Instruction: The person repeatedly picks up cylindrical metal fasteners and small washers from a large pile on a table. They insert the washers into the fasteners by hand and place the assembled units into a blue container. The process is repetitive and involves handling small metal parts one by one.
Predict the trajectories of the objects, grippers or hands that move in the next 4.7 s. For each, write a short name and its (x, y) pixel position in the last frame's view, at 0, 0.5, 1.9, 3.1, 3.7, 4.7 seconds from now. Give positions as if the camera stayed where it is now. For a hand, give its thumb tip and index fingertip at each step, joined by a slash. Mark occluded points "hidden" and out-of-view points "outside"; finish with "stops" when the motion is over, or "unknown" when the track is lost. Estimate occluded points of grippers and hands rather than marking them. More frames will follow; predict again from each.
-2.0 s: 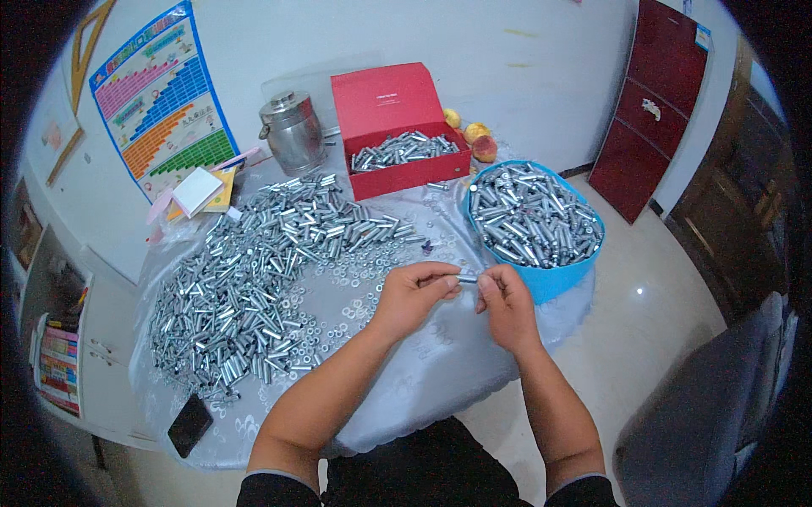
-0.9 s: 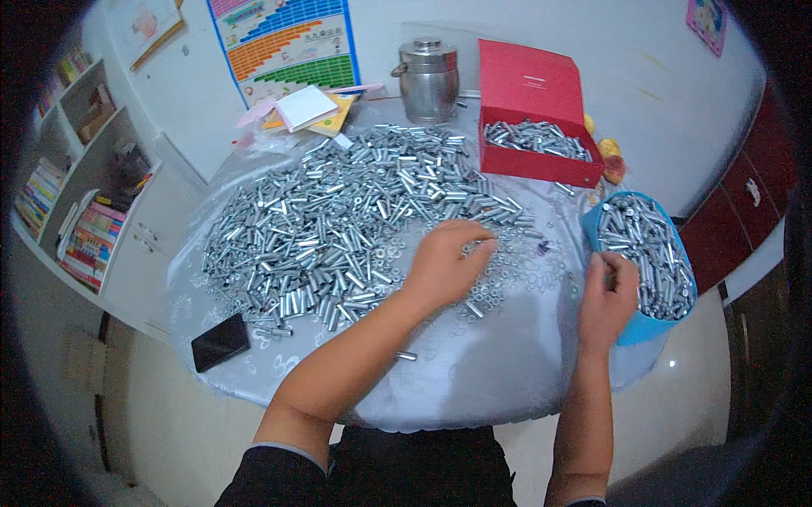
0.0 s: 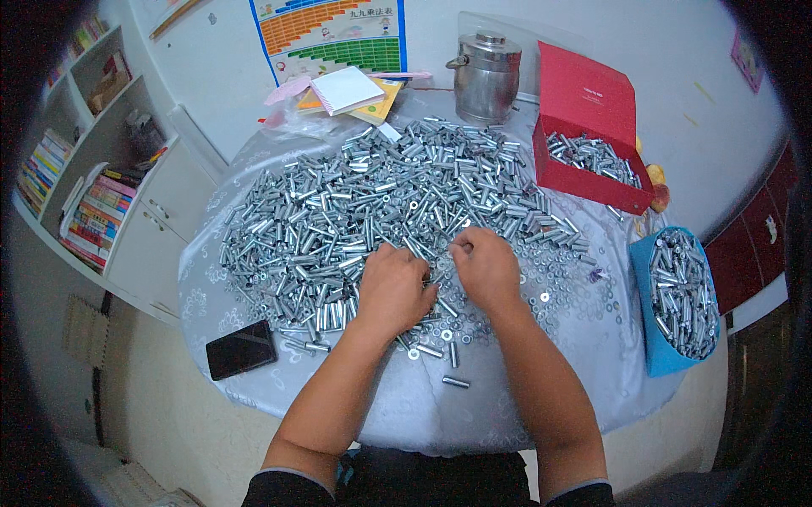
silver threaded bolt: hidden hidden (444, 255) (472, 276) (473, 273) (490, 277)
cylindrical metal anchor sleeve: hidden hidden hidden (500, 269) (498, 271) (471, 280)
left hand: (432, 287)/(421, 277) (411, 262)/(401, 261) (434, 267)/(434, 254) (456, 284)/(462, 271) (456, 281)/(461, 270) (460, 290)/(468, 259)
right hand: (456, 249)/(461, 247) (457, 238)/(460, 231) (467, 257)/(465, 238) (515, 276)/(509, 268) (514, 270)/(500, 274) (484, 286)/(480, 274)

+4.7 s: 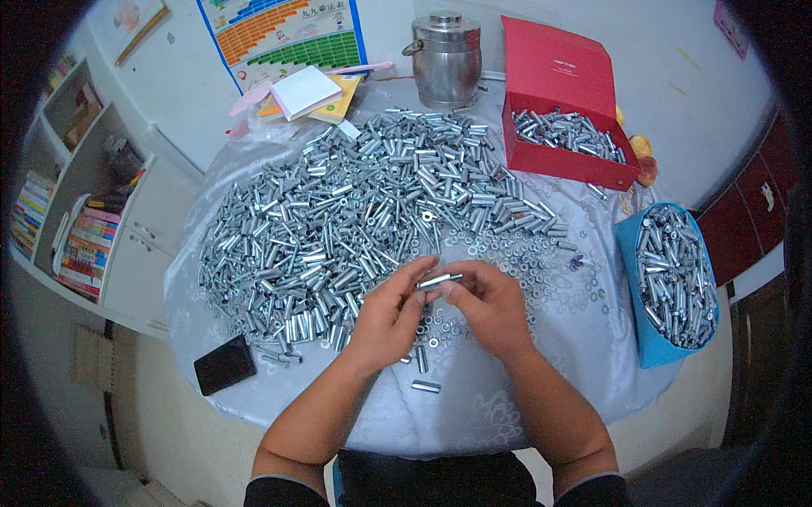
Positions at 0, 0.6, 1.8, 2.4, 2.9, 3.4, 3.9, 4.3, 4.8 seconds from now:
cylindrical metal anchor sleeve: (434, 281) (443, 293) (465, 226) (474, 237) (474, 236) (475, 234) (456, 215) (461, 219) (483, 238)
left hand: (423, 293)/(429, 259) (428, 302)/(436, 287) (448, 224)/(458, 222) (455, 232)/(469, 235) (456, 229)/(469, 234) (455, 226)/(468, 231) (433, 211)/(449, 212) (443, 211)/(456, 216) (462, 228)/(476, 235)
right hand: (448, 287)/(443, 274) (463, 296)/(461, 291) (480, 254)/(486, 248) (499, 239)/(496, 236) (494, 243)/(494, 235) (496, 242)/(492, 234) (482, 272)/(483, 263) (478, 274)/(482, 269) (510, 237)/(506, 239)

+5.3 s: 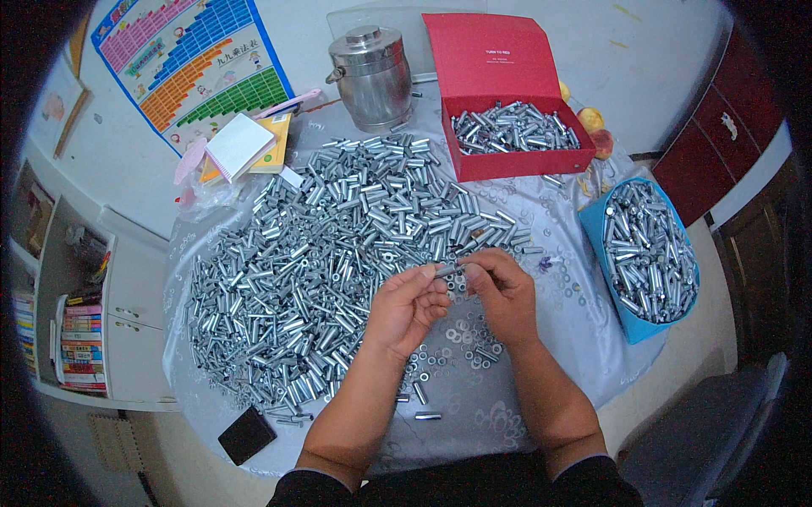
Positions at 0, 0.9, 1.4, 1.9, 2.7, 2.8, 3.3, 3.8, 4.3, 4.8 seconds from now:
cylindrical metal anchor sleeve: (445, 269) (404, 250) (415, 256) (438, 267) (444, 272) stops
left hand: (423, 269)/(440, 268) (383, 255)/(396, 255) (395, 257)/(411, 254) (417, 263)/(431, 263) (425, 267)/(439, 266) stops
right hand: (469, 271)/(466, 261) (470, 280)/(473, 270) (449, 293)/(462, 284) (464, 277)/(464, 261) (469, 274)/(468, 276) (469, 271)/(468, 276) (466, 277)/(466, 275) (474, 269)/(469, 274) (470, 273)/(467, 266) (468, 276)/(466, 265)

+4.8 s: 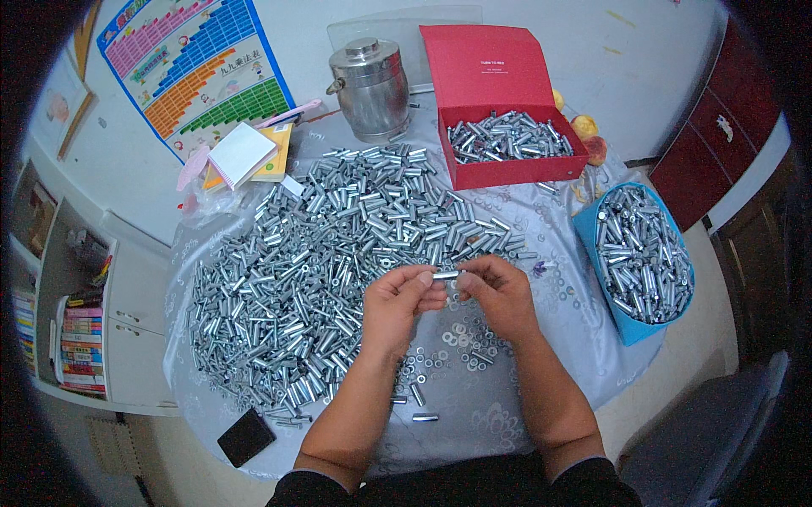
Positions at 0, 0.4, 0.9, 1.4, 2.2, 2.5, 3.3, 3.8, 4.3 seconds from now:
cylindrical metal anchor sleeve: (445, 275) (447, 277) (450, 276) (477, 189) (475, 159) hidden hidden hidden hidden
cylindrical metal anchor sleeve: hidden hidden hidden hidden hidden hidden (416, 270) (423, 294) (417, 292)
silver threaded bolt: hidden hidden hidden hidden hidden hidden hidden (458, 265) (477, 269)
left hand: (425, 276)/(433, 270) (431, 279)/(434, 267) (432, 278)/(434, 270) (461, 188)/(462, 183) (460, 162)/(465, 161) (440, 209)/(436, 205) (412, 280)/(412, 273) (416, 300)/(424, 295) (411, 302)/(418, 285)
right hand: (463, 280)/(462, 270) (464, 279)/(462, 273) (466, 278)/(463, 266) (493, 195)/(491, 190) (490, 167)/(491, 160) (484, 206)/(485, 203) (450, 257)/(443, 250) (454, 270)/(455, 262) (476, 279)/(461, 263)

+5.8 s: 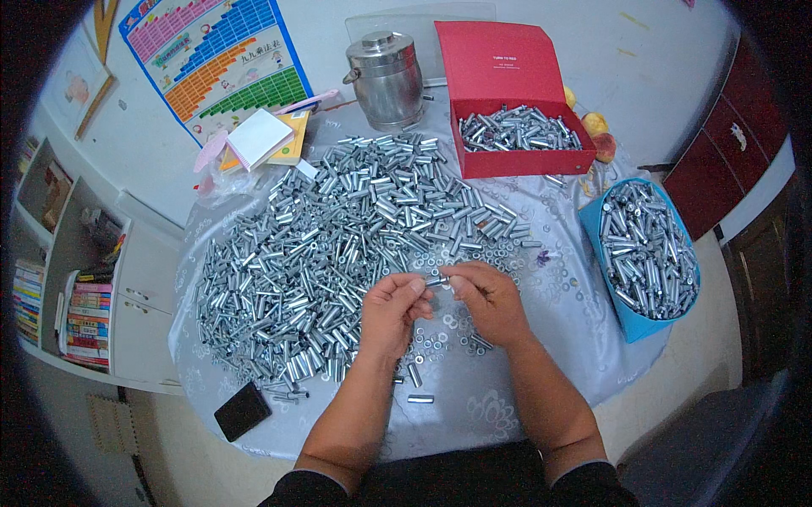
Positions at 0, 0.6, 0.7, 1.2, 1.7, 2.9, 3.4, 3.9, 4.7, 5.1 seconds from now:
cylindrical metal anchor sleeve: (431, 281) (435, 281) (430, 278) (413, 284) (416, 277) (441, 287) (443, 285) (447, 281) (418, 267) (419, 267)
left hand: (417, 285)/(423, 277) (416, 282)/(425, 276) (406, 279)/(416, 272) (399, 274)/(409, 260) (418, 286)/(421, 265) (437, 298)/(440, 280) (437, 295)/(436, 283) (435, 293)/(439, 279) (406, 280)/(411, 269) (407, 280)/(411, 269)
right hand: (451, 287)/(448, 277) (450, 291)/(445, 282) (459, 282)/(456, 275) (449, 289)/(456, 276) (456, 278)/(457, 273) (456, 279)/(449, 275) (458, 283)/(447, 274) (463, 275)/(459, 268) (451, 274)/(454, 262) (457, 271)/(459, 262)

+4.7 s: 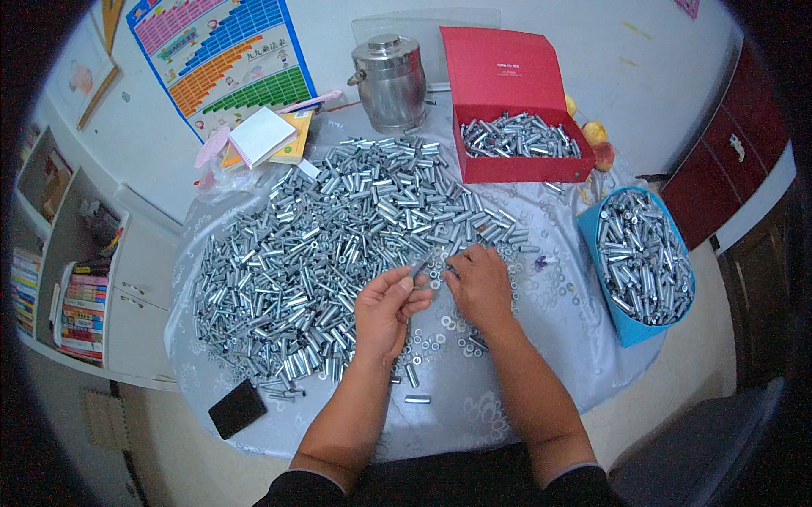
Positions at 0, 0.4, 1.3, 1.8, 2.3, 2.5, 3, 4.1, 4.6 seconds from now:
cylindrical metal anchor sleeve: (417, 269) (419, 269) (404, 264) (433, 276) (435, 276) (435, 277) (413, 265) (433, 279) (432, 280)
left hand: (405, 282)/(411, 270) (407, 281)/(410, 270) (394, 278)/(396, 267) (417, 287)/(424, 277) (414, 288)/(424, 279) (414, 288)/(425, 280) (396, 280)/(404, 270) (414, 287)/(421, 278) (417, 288)/(425, 279)
right hand: (450, 277)/(453, 265) (455, 273)/(458, 265) (434, 279)/(436, 270) (454, 262)/(453, 265) (453, 263)/(449, 268) (454, 262)/(451, 265) (458, 278)/(457, 265) (454, 273)/(452, 268) (452, 266)/(453, 281)

